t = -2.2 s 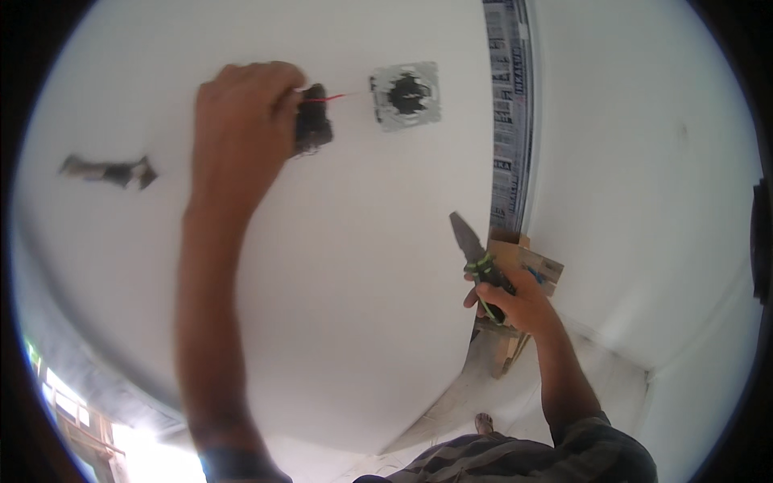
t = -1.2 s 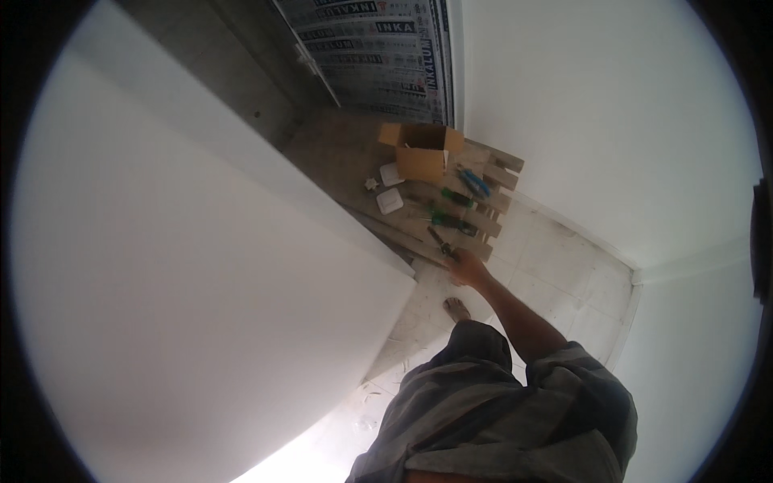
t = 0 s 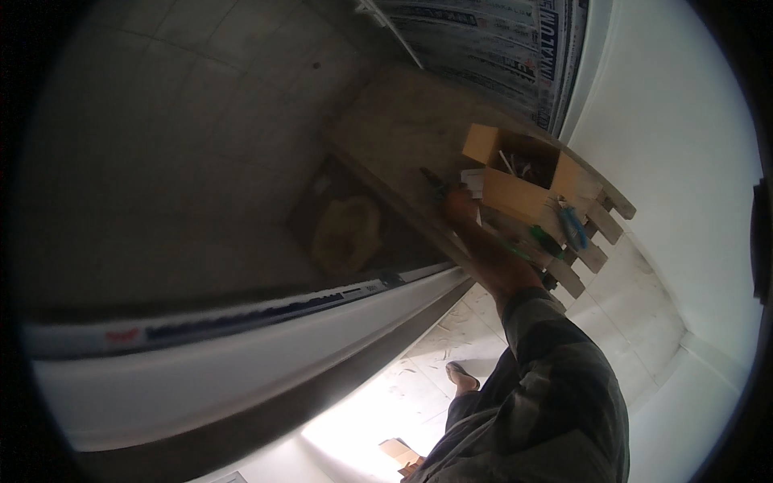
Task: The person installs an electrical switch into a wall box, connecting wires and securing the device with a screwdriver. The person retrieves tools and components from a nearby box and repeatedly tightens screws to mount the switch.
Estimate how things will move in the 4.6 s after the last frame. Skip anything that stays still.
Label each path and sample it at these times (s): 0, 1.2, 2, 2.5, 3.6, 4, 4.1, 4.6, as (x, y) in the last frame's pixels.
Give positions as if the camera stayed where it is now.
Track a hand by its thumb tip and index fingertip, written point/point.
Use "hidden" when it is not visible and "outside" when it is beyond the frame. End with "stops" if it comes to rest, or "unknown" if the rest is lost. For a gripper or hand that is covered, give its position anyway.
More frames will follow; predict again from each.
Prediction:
green and black pliers: (440, 187) (496, 370) outside (453, 406) (447, 419) outside (394, 482) outside
metal-framed switch module: hidden (456, 391) outside outside outside (400, 471) (407, 478) outside
left hand: (428, 456)/(427, 458) (422, 406)/(454, 397) outside outside/(344, 468) outside (393, 469)/(398, 455) (409, 473)/(400, 460) outside/(402, 475)
right hand: (446, 199)/(454, 187) (481, 392)/(477, 375) outside (463, 421)/(466, 411) (455, 428)/(457, 423) outside outside/(386, 481) outside/(376, 482)

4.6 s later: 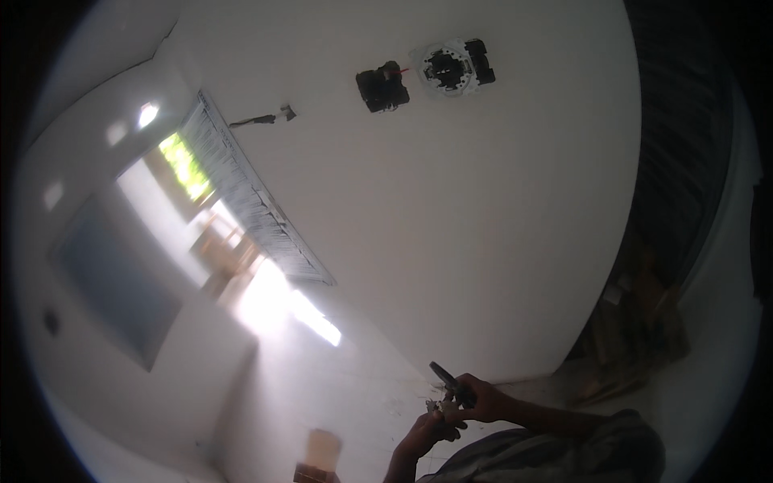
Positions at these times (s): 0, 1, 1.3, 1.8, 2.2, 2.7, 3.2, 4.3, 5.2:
green and black pliers: (454, 385) (374, 214) (350, 153) (354, 140) (355, 146) (353, 146) (350, 145) (350, 146) (356, 162)
metal-framed switch module: (443, 411) (288, 231) (278, 149) (293, 130) (296, 129) (303, 127) (307, 123) (315, 113) (319, 100)
left hand: (435, 407)/(455, 413) (317, 225)/(289, 208) (292, 152)/(280, 131) (298, 127)/(300, 112) (274, 124)/(303, 106) (291, 126)/(300, 120) (297, 126)/(305, 117) (315, 105)/(299, 92) (330, 99)/(304, 79)
right hand: (448, 418)/(449, 391) (379, 230)/(367, 229) (355, 180)/(340, 171) (360, 167)/(342, 153) (361, 178)/(351, 161) (361, 177)/(356, 155) (359, 179)/(353, 152) (363, 174)/(351, 159) (366, 186)/(351, 174)

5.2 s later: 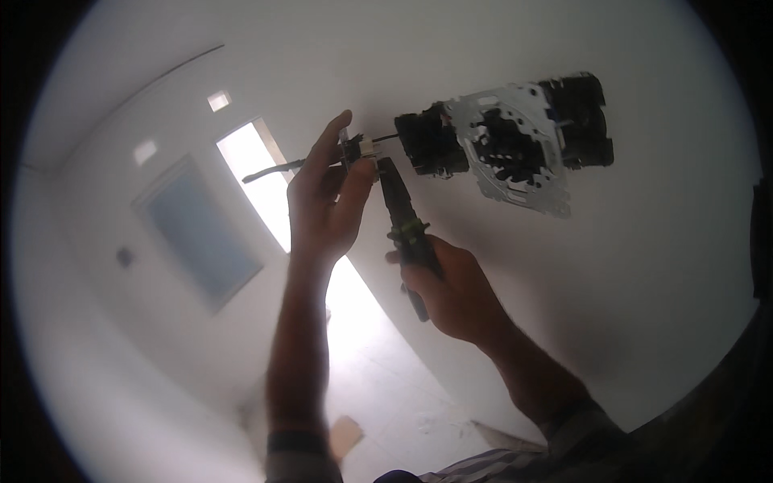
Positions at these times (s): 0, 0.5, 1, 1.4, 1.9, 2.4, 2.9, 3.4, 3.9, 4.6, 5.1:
green and black pliers: (407, 233) (450, 204) (454, 190) (420, 193) (418, 196) (403, 200) (404, 198) (432, 253) (430, 223) (429, 216) (423, 214)
metal-framed switch module: (359, 152) (376, 146) (377, 142) (364, 150) (369, 157) (361, 156) (369, 139) (367, 144) (363, 146) (360, 148) (341, 167)
left hand: (368, 156)/(345, 117) (391, 157)/(366, 113) (390, 153)/(366, 112) (375, 156)/(352, 120) (368, 156)/(352, 126) (367, 149)/(340, 115) (387, 141)/(350, 98) (362, 116)/(355, 101) (360, 117)/(355, 105) (349, 117)/(359, 113) (328, 120)/(348, 120)
right hand: (407, 273)/(400, 244) (463, 259)/(412, 211) (449, 232)/(418, 203) (410, 237)/(412, 210) (412, 237)/(425, 202) (400, 251)/(412, 211) (410, 248)/(413, 206) (439, 299)/(428, 284) (433, 265)/(428, 236) (435, 255)/(427, 235) (425, 249)/(422, 234)

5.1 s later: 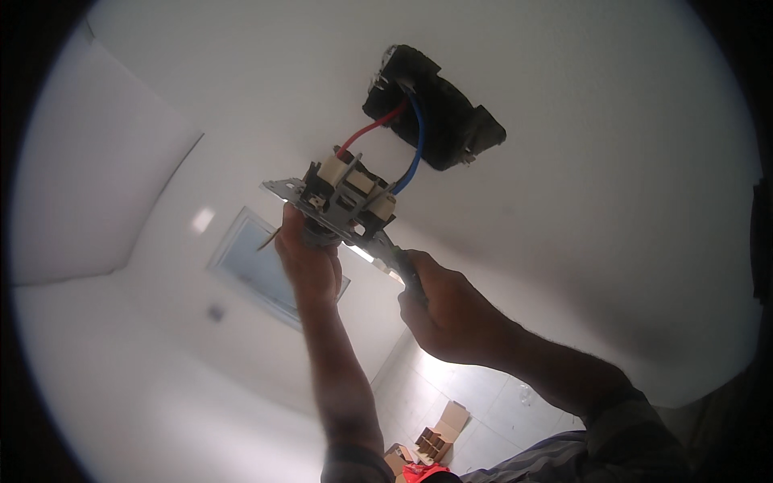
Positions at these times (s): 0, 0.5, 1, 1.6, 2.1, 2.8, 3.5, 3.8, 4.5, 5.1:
green and black pliers: (400, 260) (397, 257) (396, 258) (398, 254) (395, 252) (395, 244) (449, 290) (565, 396) (621, 382) (613, 385)
metal-framed switch module: (320, 235) (321, 237) (319, 239) hidden hidden (317, 205) (331, 211) (353, 202) (395, 145) hidden
left hand: (284, 207)/(313, 186) (283, 212)/(313, 195) (283, 217)/(313, 196) (284, 217)/(296, 187) (275, 211)/(309, 184) (295, 200)/(291, 175) (339, 227)/(290, 188) (383, 214)/(303, 172) (409, 150)/(375, 119) (358, 176)/(345, 163)
right hand: (405, 298)/(407, 277) (411, 296)/(406, 267) (410, 298)/(403, 268) (414, 298)/(416, 268) (410, 294)/(411, 262) (411, 280)/(400, 255) (459, 333)/(449, 300) (557, 422)/(557, 397) (610, 398)/(615, 384) (605, 404)/(607, 391)

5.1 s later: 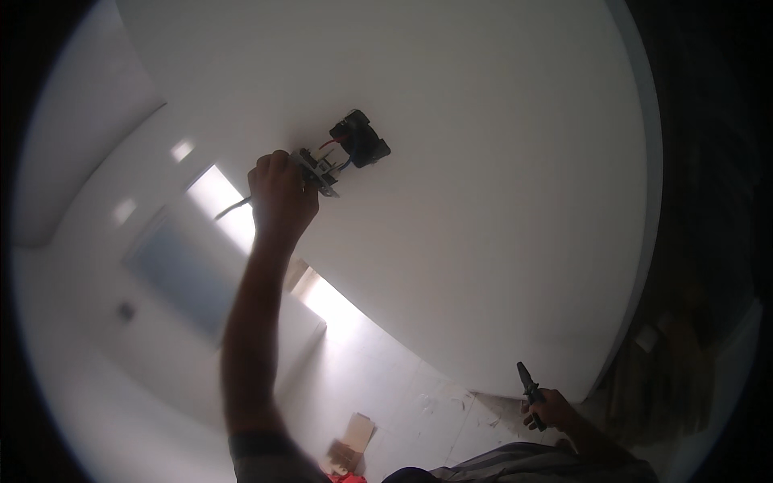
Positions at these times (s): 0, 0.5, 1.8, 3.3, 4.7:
green and black pliers: (531, 392) (550, 405) (482, 355) hidden (610, 121)
metal-framed switch module: (316, 170) (316, 170) (323, 120) hidden hidden
left hand: (305, 179)/(301, 165) (292, 189)/(288, 172) (341, 150)/(321, 106) unknown
right hand: (531, 409)/(527, 402) (552, 422)/(547, 416) (485, 372)/(478, 367) unknown

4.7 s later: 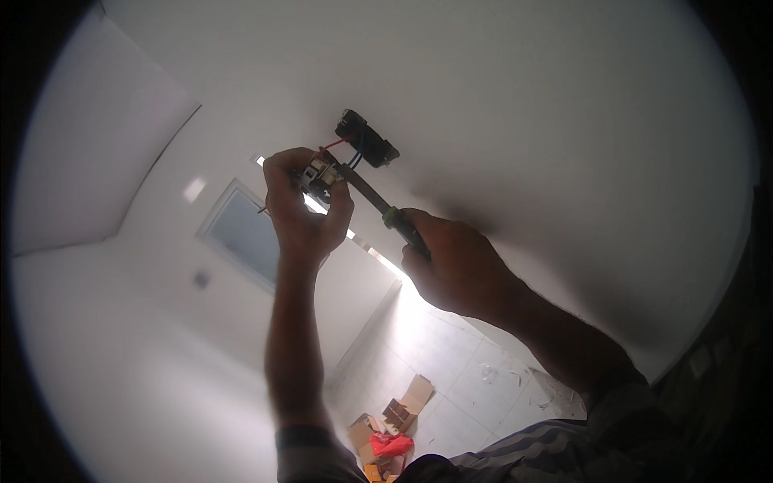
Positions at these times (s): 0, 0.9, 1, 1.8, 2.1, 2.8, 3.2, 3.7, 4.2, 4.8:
green and black pliers: (393, 216) (384, 214) (384, 215) (401, 196) (396, 203) (382, 209) (382, 204) (383, 201) (379, 203) (375, 200)
left hand: (336, 180)/(309, 158) (336, 179)/(310, 160) (335, 178)/(309, 160) (320, 179)/(302, 157) (325, 182)/(302, 158) (332, 184)/(306, 155) (335, 179)/(307, 156) (338, 175)/(310, 158) (337, 171)/(312, 156) (331, 172)/(313, 155)
right hand: (413, 254)/(411, 231) (397, 257)/(387, 229) (397, 258)/(387, 230) (413, 246)/(397, 222) (415, 250)/(390, 229) (398, 241)/(398, 224) (397, 239)/(393, 217) (398, 235)/(396, 207) (393, 236)/(387, 213) (388, 232)/(381, 211)

